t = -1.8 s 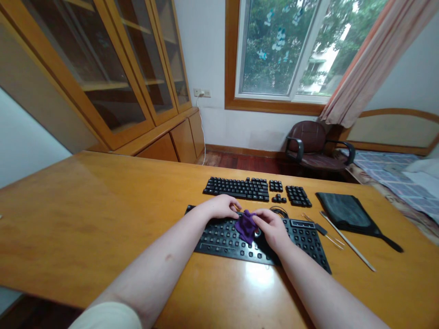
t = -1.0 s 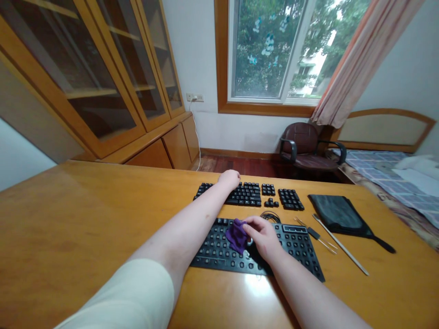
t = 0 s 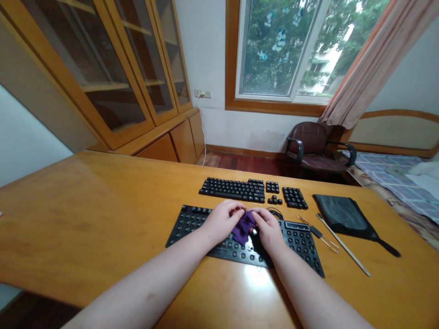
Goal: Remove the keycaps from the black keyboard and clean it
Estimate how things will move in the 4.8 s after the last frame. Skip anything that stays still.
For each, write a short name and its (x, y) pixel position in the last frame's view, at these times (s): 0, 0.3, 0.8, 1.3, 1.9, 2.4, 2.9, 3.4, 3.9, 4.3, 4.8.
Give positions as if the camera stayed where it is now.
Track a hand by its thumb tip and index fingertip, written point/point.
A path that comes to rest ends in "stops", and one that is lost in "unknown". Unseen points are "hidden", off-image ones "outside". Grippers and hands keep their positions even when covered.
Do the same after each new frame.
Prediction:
left hand: (241, 210)/(246, 208) (236, 217)/(241, 213) (239, 220)/(243, 214) (239, 219)/(240, 213) (239, 220)/(239, 218) (239, 221)/(240, 218) (238, 218)/(243, 212) (240, 221)/(241, 214) (237, 216)/(240, 214) (240, 218)/(242, 217) (240, 218)/(242, 217)
right hand: (251, 213)/(247, 213) (257, 208)/(251, 206) (245, 218)/(244, 214) stops

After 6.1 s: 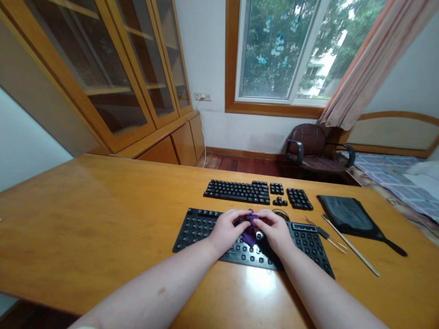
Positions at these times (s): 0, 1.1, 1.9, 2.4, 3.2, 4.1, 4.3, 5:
purple cleaning cloth: (250, 229) (249, 230) (250, 229) (250, 229) (250, 230) (249, 230) (250, 232) (246, 247)
left hand: (249, 223)/(251, 212) (248, 222)/(250, 215) (249, 224)/(252, 220) (249, 224)/(252, 220) (249, 223)/(252, 219) (244, 216)/(245, 209) stops
right hand: (254, 221)/(253, 218) (253, 220)/(252, 217) (252, 222)/(251, 218) (252, 222)/(251, 218) (252, 221)/(251, 218) (253, 223)/(253, 222) (252, 237)/(252, 240) (253, 252)/(251, 256)

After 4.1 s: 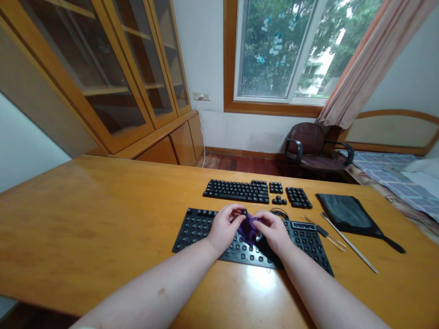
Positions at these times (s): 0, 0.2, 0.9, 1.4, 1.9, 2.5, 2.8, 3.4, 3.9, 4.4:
purple cleaning cloth: (248, 229) (250, 232) (245, 247) stops
left hand: (243, 216)/(244, 208) (241, 214)/(244, 207) (241, 217)/(243, 213) (238, 216)/(240, 214) (238, 216)/(239, 214) (241, 219)/(243, 215) (240, 218)/(241, 215) (238, 218)/(242, 215) (240, 219)/(243, 216) (239, 220)/(244, 218)
right hand: (252, 222)/(253, 222) (251, 236)/(251, 239) (253, 251)/(251, 255) (250, 248)/(249, 252) (247, 246)/(249, 251) (246, 245)/(248, 250) stops

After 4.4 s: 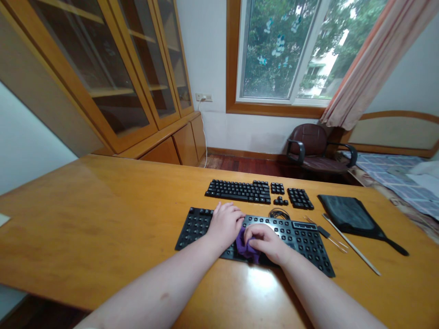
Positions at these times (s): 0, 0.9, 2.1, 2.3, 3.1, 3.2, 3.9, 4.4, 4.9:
purple cleaning cloth: (246, 245) (248, 246) (252, 245) (248, 241) (248, 240) (248, 240) (250, 235) (265, 211) (260, 210)
black keycap: hidden hidden hidden hidden hidden hidden (252, 197) (258, 209) hidden
left hand: (241, 219)/(245, 218) (244, 222)/(248, 216) (251, 211)/(254, 210) (253, 185)/(254, 185) (253, 181)/(254, 181) (251, 181)/(253, 180) (251, 199)/(253, 196) (258, 213)/(262, 206) (254, 207)/(257, 206)
right hand: (246, 243)/(248, 249) (248, 242)/(249, 247) (250, 229)/(255, 240) (249, 231)/(254, 241) (248, 232)/(253, 242) (248, 232)/(253, 243) (254, 225)/(257, 233) (269, 210)/(272, 209) (262, 211)/(260, 206)

